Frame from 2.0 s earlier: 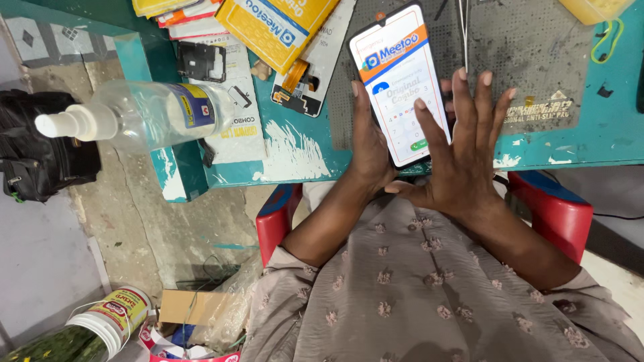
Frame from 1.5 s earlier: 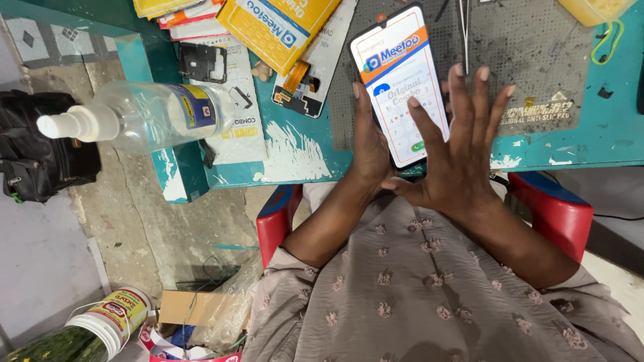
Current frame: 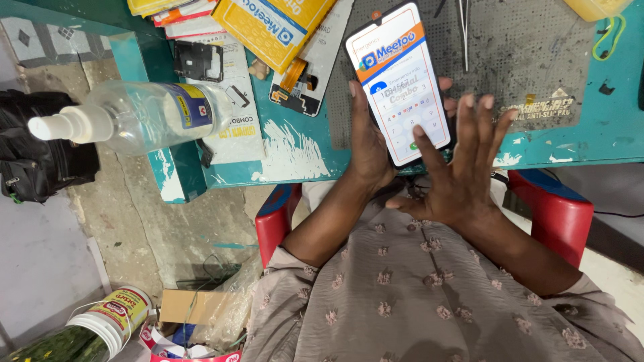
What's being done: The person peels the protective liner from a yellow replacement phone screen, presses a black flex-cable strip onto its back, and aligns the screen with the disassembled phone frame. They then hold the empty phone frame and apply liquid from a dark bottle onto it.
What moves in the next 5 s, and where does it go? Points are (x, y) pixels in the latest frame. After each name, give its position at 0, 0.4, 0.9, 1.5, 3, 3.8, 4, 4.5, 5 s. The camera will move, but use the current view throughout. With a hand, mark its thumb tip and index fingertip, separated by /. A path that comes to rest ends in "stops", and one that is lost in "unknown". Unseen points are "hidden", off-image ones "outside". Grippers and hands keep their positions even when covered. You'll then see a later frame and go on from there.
right hand: (387, 205)/(414, 126) (399, 195)/(434, 121) (409, 199)/(441, 123) (405, 145)/(429, 73) (433, 178)/(427, 157) (461, 205)/(519, 177) (459, 201)/(515, 169) (464, 148)/(501, 108) (419, 175)/(439, 108)

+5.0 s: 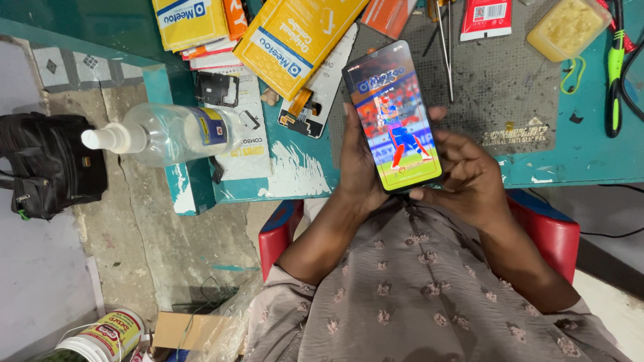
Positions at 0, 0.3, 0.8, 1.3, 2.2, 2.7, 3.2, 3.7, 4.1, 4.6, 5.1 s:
black phone frame: (393, 118) (401, 121) (403, 123) (413, 107) (402, 120) (402, 120) (400, 121) (392, 115) (390, 116) (388, 116) (384, 117)
yellow-backed replacement screen: (392, 117) (401, 121) (403, 123) (411, 107) hidden hidden hidden hidden hidden hidden hidden
white phone battery with yellow edges: hidden hidden hidden hidden (408, 140) (407, 140) (407, 140) (400, 128) (396, 126) (461, 99) (489, 46)
left hand: (342, 105)/(413, 95) (352, 105)/(423, 95) (355, 110)/(423, 102) (378, 117)/(384, 85) (352, 96)/(423, 86) (355, 98)/(417, 91) (352, 99)/(426, 89) (337, 98)/(406, 76) (335, 104)/(400, 77) (330, 101)/(399, 71) (326, 105)/(408, 80)
right hand: (415, 195)/(432, 133) (416, 200)/(415, 149) (415, 200)/(416, 147) (414, 178)/(426, 134) (424, 100)/(428, 78) (421, 100)/(424, 81) (423, 99)/(421, 69) (394, 159)/(410, 144) (388, 156)/(401, 151) (528, 95)/(528, 94) (539, 43)/(544, 44)

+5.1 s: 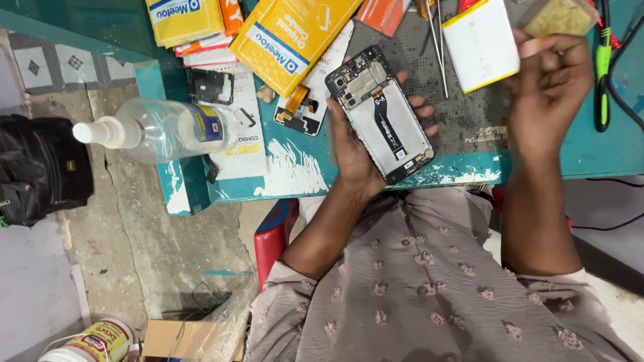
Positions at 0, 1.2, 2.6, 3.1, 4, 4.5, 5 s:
black phone frame: (379, 115) (383, 111) (386, 113) (384, 112) (391, 115) stops
left hand: (321, 103)/(403, 79) (331, 85)/(415, 77) (334, 86)/(416, 78) (331, 87)/(415, 77) (342, 91)/(416, 89) (349, 91)/(413, 86) (347, 90)/(430, 97)
right hand: (530, 41)/(535, 42) (437, 164)/(413, 152) (426, 170)/(412, 158) (422, 174)/(417, 159) (410, 96)/(413, 92) (411, 99)/(414, 92) (413, 91)/(413, 89)

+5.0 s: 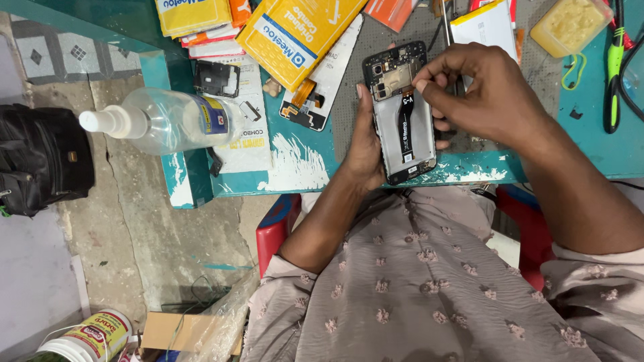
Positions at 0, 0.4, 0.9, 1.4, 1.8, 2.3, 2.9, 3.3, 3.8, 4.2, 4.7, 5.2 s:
black phone frame: (401, 113) (401, 113) (401, 111) (395, 110) (399, 112) (406, 110) (473, 97) (534, 98) (574, 91) (434, 41) outside outside
yellow-backed replacement screen: hidden hidden hidden hidden hidden (354, 106) (361, 113) (354, 115) (321, 115) (313, 136) (317, 133) (359, 132)
left hand: (353, 86)/(436, 95) (353, 86)/(437, 100) (352, 86)/(436, 100) (338, 87)/(423, 79) (338, 103)/(412, 75) (324, 103)/(413, 85) (313, 106)/(365, 71) (298, 108)/(349, 67) (264, 120)/(309, 66) (259, 153)/(301, 91) (275, 165)/(309, 86) (391, 170)/(329, 73)
right hand: (420, 88)/(420, 86) (419, 86)/(419, 85) (424, 90)/(423, 86) (433, 147)/(451, 123) (389, 178)/(441, 104) (394, 172)/(448, 98) (444, 187)/(521, 109) (486, 202)/(554, 113) (517, 176)/(568, 84) (413, 99)/(469, 40) (401, 42)/outside (461, 126)/(454, 97)

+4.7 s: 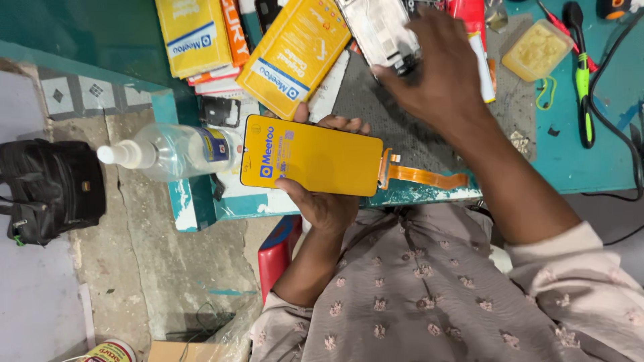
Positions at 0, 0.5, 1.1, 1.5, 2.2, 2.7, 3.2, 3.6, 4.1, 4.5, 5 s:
black phone frame: (377, 25) (372, 8) stops
yellow-backed replacement screen: (312, 156) (349, 154) (431, 113) (389, 116) (366, 118) (373, 127) (387, 134) (388, 131) (393, 136) stops
small black strip: hidden hidden hidden hidden hidden hidden hidden (420, 21) (423, 57) (415, 64) (419, 63)
left hand: (273, 187)/(304, 114) (379, 188)/(320, 102) (366, 82)/(367, 45) (374, 47)/(385, 44) (350, 42)/(361, 42) (372, 57)/(379, 51) (382, 67)/(388, 63) (393, 72)/(399, 63) (404, 79)/(408, 72) stops
right hand: (389, 71)/(416, 30) (448, 145)/(441, 119) (441, 27)/(441, 13) (393, 38)/(414, 3) (589, 101)/(604, 96) (573, 91)/(585, 95) (609, 85)/(614, 77) (428, 41)/(432, 15) (436, 67)/(439, 52) (430, 74)/(435, 60) (434, 70)/(438, 57)

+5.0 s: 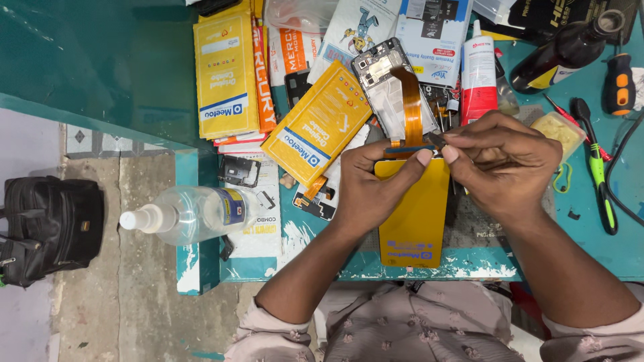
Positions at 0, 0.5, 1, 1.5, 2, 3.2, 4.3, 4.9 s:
small black strip: (435, 141) (434, 144) (435, 142) (434, 142) (433, 141) (428, 145) (423, 145) (442, 129)
right hand: (450, 148)/(454, 137) (451, 152)/(455, 144) (452, 152)/(458, 142) (450, 152)/(456, 146) (449, 152)/(457, 143) (439, 159)/(448, 145) (428, 156)/(436, 144) (444, 140)/(450, 132)

